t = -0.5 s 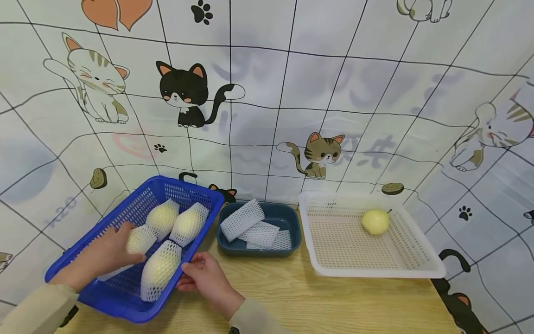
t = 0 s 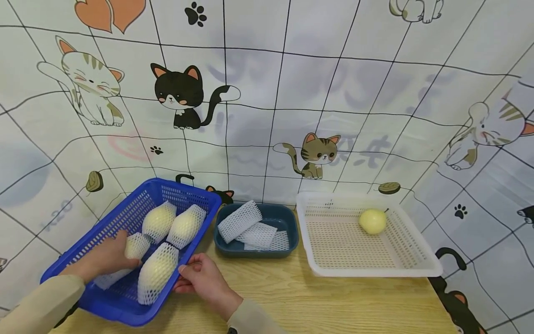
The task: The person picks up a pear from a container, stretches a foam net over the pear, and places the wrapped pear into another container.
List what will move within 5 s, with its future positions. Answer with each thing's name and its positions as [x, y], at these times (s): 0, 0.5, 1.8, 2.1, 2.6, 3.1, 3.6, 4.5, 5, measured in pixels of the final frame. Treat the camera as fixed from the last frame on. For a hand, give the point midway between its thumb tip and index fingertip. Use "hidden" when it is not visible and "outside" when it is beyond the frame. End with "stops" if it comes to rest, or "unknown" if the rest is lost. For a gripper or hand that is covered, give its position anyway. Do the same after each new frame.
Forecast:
pear wrapped in white foam net: [127, 253] [125, 257] [116, 261] stops
right hand: [184, 266] [184, 266] [228, 252] [251, 245] [292, 246] [329, 257] [326, 274] [357, 238] [387, 198]

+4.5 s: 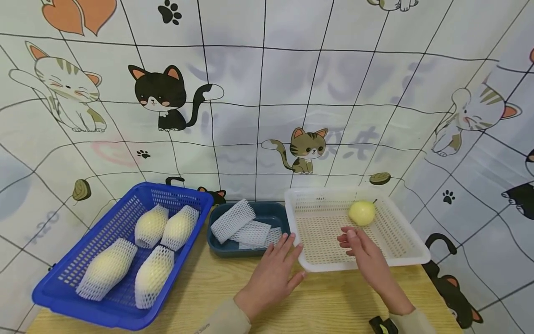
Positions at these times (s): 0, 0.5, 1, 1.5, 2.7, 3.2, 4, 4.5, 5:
yellow pear: [362, 212] [362, 212] [362, 212] [362, 212] [355, 215] [359, 211] [359, 198] [357, 210] [343, 229]
left hand: [307, 259] [308, 258] [307, 258] [306, 259] [306, 260] [304, 259] [303, 259] [304, 260] [266, 239]
right hand: [348, 230] [376, 189] [388, 185] [379, 195] [363, 209] [363, 201] [362, 186] [363, 197] [348, 214]

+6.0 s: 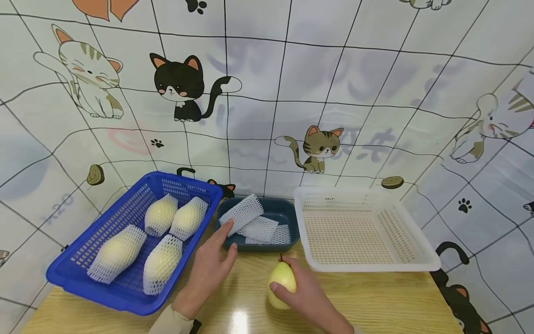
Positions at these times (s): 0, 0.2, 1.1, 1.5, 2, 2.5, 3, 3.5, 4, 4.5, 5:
yellow pear: [282, 284] [273, 289] [263, 289] [259, 296] [262, 299] stops
white foam net sleeve: [241, 214] [241, 214] [241, 214] [241, 214] [241, 214] [241, 214] [241, 214] [247, 214] [247, 214] [252, 221] [263, 233]
left hand: [236, 233] [236, 235] [235, 240] [235, 241] [236, 239] [246, 225] [244, 218] [240, 217] [242, 211] [243, 222] [252, 234]
right hand: [278, 271] [271, 275] [260, 278] [259, 285] [266, 278] [281, 267] [300, 248] [301, 249] [299, 250] [287, 250] [263, 256]

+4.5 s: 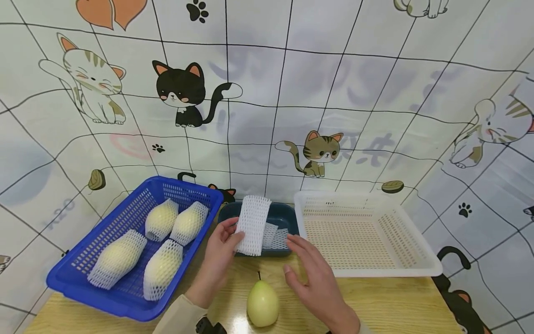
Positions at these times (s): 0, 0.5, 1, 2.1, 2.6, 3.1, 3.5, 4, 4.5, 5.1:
white foam net sleeve: [253, 225] [264, 237] [265, 239] [271, 253] [270, 253] [270, 258] [267, 262] [262, 266] [259, 260] [263, 258]
left hand: [243, 226] [252, 238] [252, 242] [270, 256] [268, 256] [258, 254] [256, 249] [253, 250] [248, 249] [253, 253]
right hand: [288, 255] [263, 260] [266, 261] [281, 256] [278, 254] [286, 255] [284, 256] [282, 258] [281, 256] [278, 264]

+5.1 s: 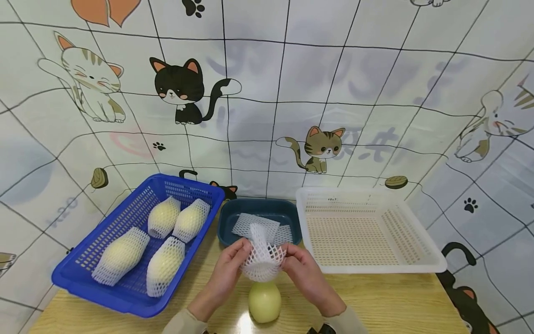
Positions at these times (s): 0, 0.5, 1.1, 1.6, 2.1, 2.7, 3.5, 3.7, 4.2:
white foam net sleeve: [263, 256] [261, 253] [255, 252] [255, 252] [260, 259] [265, 267] [266, 271] [267, 271] [267, 266]
left hand: [254, 250] [250, 266] [250, 264] [252, 263] [252, 271] [252, 279] [263, 311] [265, 310] [266, 298]
right hand: [279, 261] [280, 258] [274, 266] [271, 264] [276, 273] [282, 282] stops

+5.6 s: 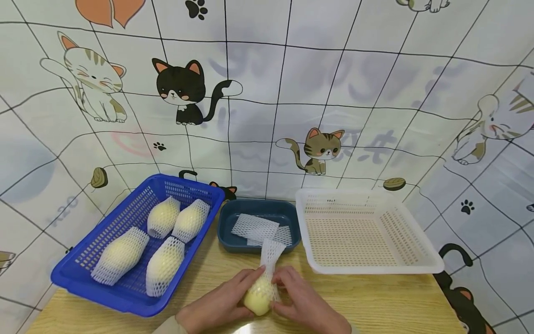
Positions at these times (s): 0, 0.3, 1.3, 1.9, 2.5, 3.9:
yellow pear: [259, 296] [260, 296] [260, 275] [260, 263] [258, 254] [266, 251]
white foam net sleeve: [269, 267] [267, 268] [261, 246] [260, 237] [263, 236] [268, 235]
left hand: [264, 291] [266, 295] [264, 274] [262, 267] [260, 259] [265, 253]
right hand: [274, 296] [272, 291] [278, 268] [284, 261] [280, 271] [274, 243]

